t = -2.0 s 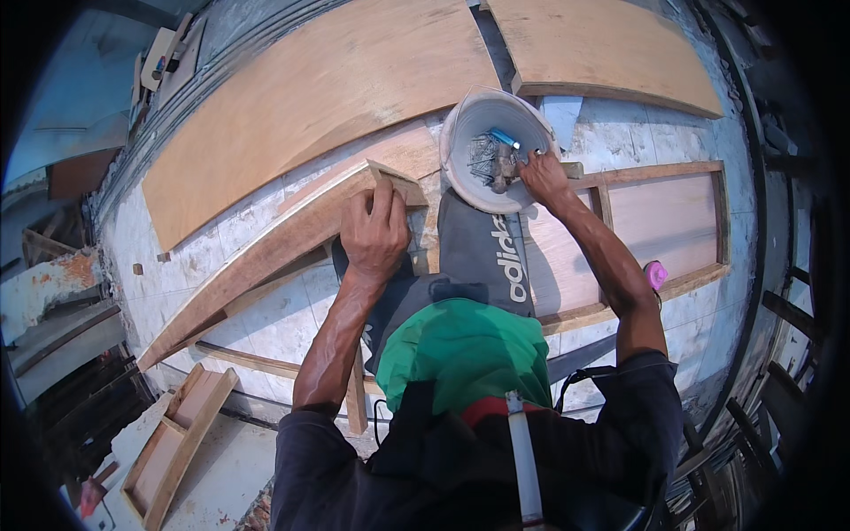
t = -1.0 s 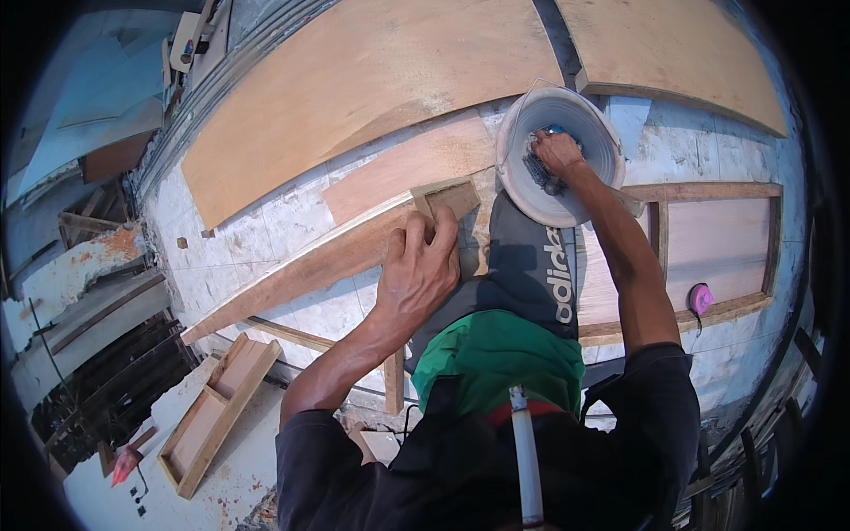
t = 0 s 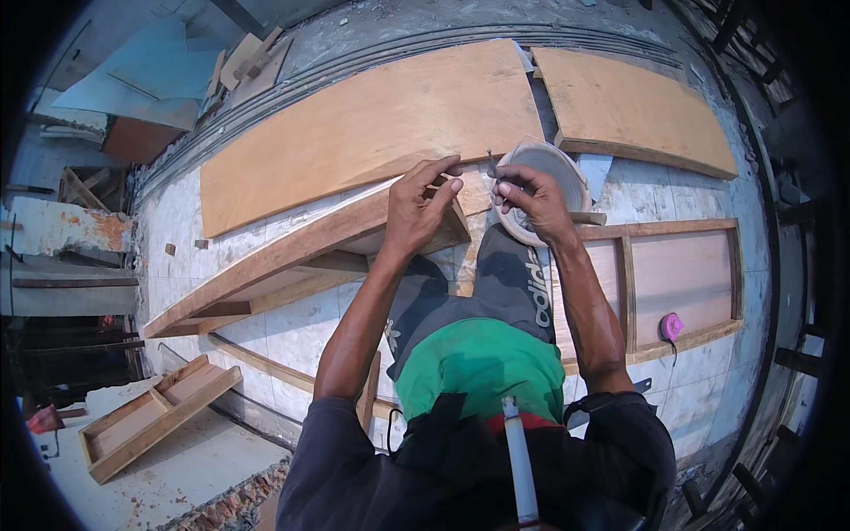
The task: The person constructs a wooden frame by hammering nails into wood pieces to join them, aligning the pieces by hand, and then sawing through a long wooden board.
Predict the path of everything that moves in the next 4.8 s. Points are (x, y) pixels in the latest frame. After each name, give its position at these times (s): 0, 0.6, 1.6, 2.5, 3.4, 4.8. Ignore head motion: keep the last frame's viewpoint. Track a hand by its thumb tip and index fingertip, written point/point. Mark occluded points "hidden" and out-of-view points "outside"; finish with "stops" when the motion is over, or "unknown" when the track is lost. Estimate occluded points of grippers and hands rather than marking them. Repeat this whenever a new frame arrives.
long wooden frame with plywood backing: (299, 263) (296, 271) (307, 255) (284, 275) stops
ball-peen hammer with wooden handle: (580, 218) (580, 218) (554, 218) (500, 146) (443, 146) (457, 126)
metal nail: (491, 162) (455, 192) (409, 175) (418, 179) hidden (406, 187)
left hand: (460, 182)/(458, 161) (427, 187)/(426, 175) (415, 180)/(419, 181) (443, 173)/(442, 171) (442, 177)/(441, 173) (415, 220)/(396, 186)
right hand: (502, 186)/(494, 175) (459, 192)/(457, 184) (555, 222)/(555, 218) (523, 171)/(532, 161) (473, 159)/(495, 150) (483, 149)/(502, 136)

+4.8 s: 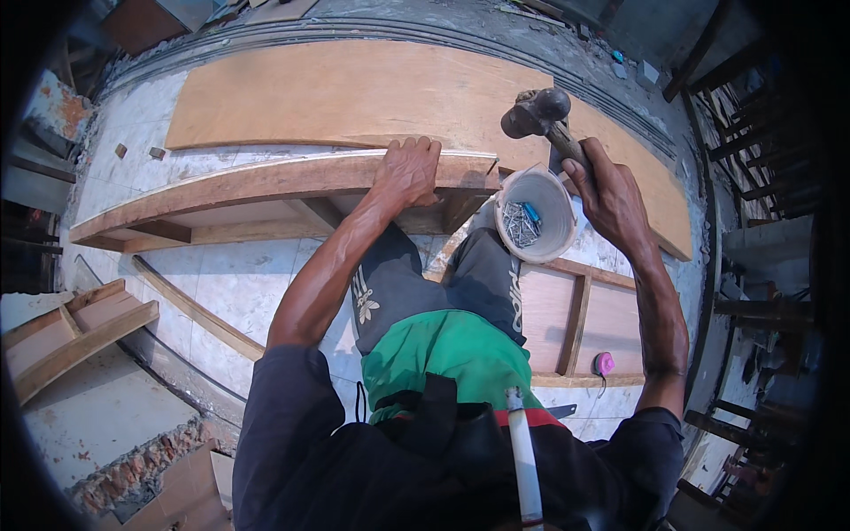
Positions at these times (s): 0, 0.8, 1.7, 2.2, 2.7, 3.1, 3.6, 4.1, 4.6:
long wooden frame with plywood backing: (272, 202) (279, 195) (305, 191) (286, 195) (290, 196) (296, 192) (314, 192) (279, 205) (268, 201)
ball-peen hammer with wooden handle: (558, 135) (625, 142) (552, 167) (540, 126) (538, 132) (577, 139) (554, 195) (559, 241) (555, 222)
left hand: (434, 196)/(429, 158) (461, 200)/(464, 136) (477, 163)/(477, 151) (483, 163)/(484, 148) (481, 166)/(486, 150) (483, 196)/(473, 138) (460, 200)/(455, 147) (466, 194)/(459, 142) (467, 199)/(460, 141)
right hand: (570, 163)/(583, 161) (622, 171)/(619, 174) (561, 194)/(569, 190) (550, 157)/(564, 158) (548, 163)/(564, 165) (583, 167)/(588, 176) (557, 220)/(556, 221) (556, 261)/(556, 264) (553, 244)/(553, 249)

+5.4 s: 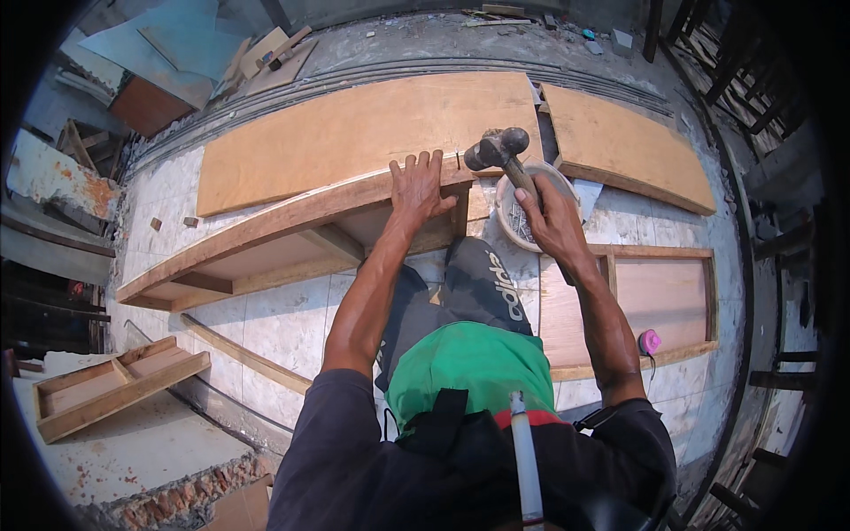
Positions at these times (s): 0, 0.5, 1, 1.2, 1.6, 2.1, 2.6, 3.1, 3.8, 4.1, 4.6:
ball-peen hammer with wooden handle: (514, 169) (475, 128) (490, 116) (506, 14) (518, 131) (420, 95) (404, 110) (482, 102) (493, 125) (485, 124) (481, 111)
right hand: (524, 187)/(533, 192) (493, 143)/(508, 138) (507, 131)/(526, 131) (505, 48)/(527, 53) (534, 151)/(552, 151) (442, 103)/(462, 93) (427, 115)/(435, 103) (498, 121)/(516, 119) (502, 143)/(519, 143) (497, 138)/(516, 135) (488, 119)/(508, 119)

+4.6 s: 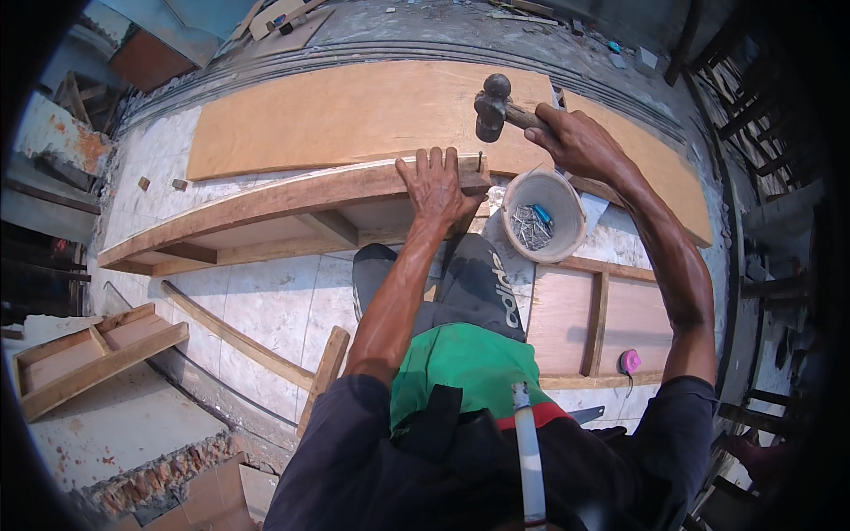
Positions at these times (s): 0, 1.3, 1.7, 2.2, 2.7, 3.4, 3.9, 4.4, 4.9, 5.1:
ball-peen hammer with wooden handle: (518, 117) (511, 112) (506, 108) (522, 124) (531, 125) (582, 25) (596, 24) (586, 40) (565, 78) (597, 72)
right hand: (526, 128)/(545, 130) (518, 112)/(547, 118) (516, 121)/(537, 122) (531, 140)/(551, 139) (536, 143)/(554, 142) (570, 58)/(583, 63) (574, 40)/(580, 35) (583, 65)/(597, 72) (566, 104)/(582, 109) (579, 92)/(590, 101)

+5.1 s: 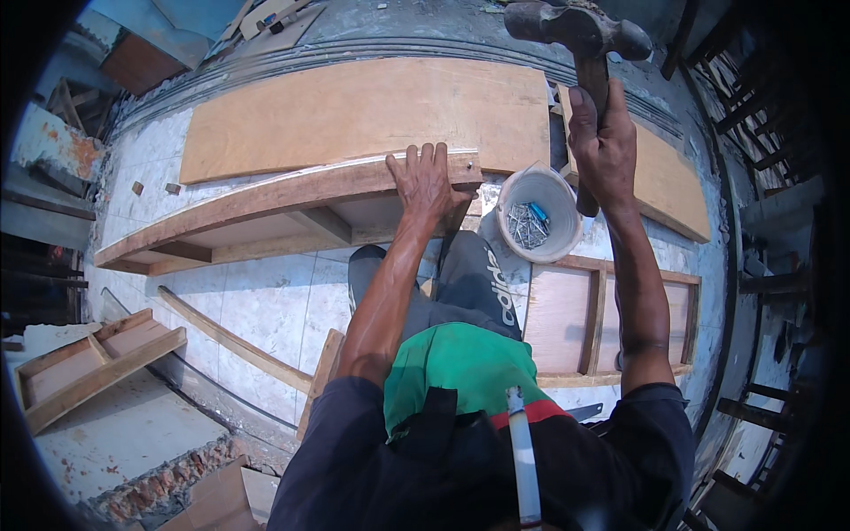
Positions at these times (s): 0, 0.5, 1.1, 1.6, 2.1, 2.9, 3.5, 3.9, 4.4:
long wooden frame with plywood backing: (284, 214) (290, 207) (296, 216) (315, 215) (288, 192) (277, 217) (308, 213) (267, 233) (251, 228)
ball-peen hammer with wooden handle: (590, 69) (543, 93) (487, 153) (551, 239) (517, 205) stops
left hand: (469, 194)/(442, 146) (471, 192)/(433, 139) (462, 185)/(427, 139) (463, 192)/(440, 139) (464, 176)/(436, 123) (384, 258)/(384, 282) (366, 288)/(363, 289) (296, 311)/(304, 320) (356, 261)/(303, 260)
right hand: (571, 91)/(583, 99) (540, 119)/(562, 122) (501, 173)/(515, 165) (548, 247)/(555, 243) (462, 199)/(496, 153) (448, 192)/(459, 178) (444, 170)/(453, 182) (427, 221)/(421, 238) (433, 253)/(412, 272)

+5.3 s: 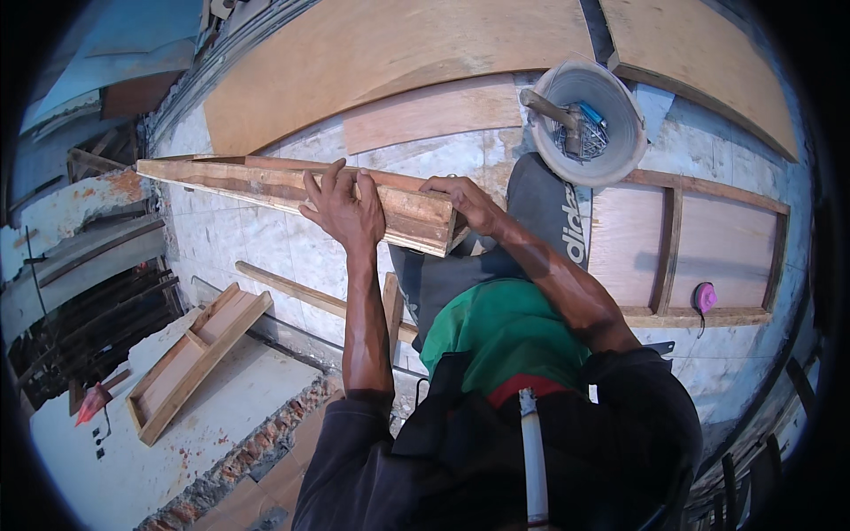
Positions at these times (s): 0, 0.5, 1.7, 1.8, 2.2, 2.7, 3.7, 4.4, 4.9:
long wooden frame with plywood backing: (295, 190) (291, 177) (296, 200) (295, 200) (293, 204) (299, 200) (308, 202) (275, 200) (295, 203)
left hand: (365, 170)/(362, 179) (375, 145)/(367, 155) (454, 241)/(426, 203) (454, 241)/(427, 203) (452, 240)/(426, 207) (446, 225)/(425, 207) (438, 243)/(423, 225) (446, 228)/(430, 206) (443, 235)/(428, 213)
right hand: (447, 189)/(419, 204) (475, 154)/(433, 185) (441, 174)/(437, 208) (438, 185)/(437, 210) (442, 199)/(423, 214) (498, 153)/(481, 165) (590, 141)/(594, 138) (589, 139)/(592, 134) (609, 135)/(611, 132)

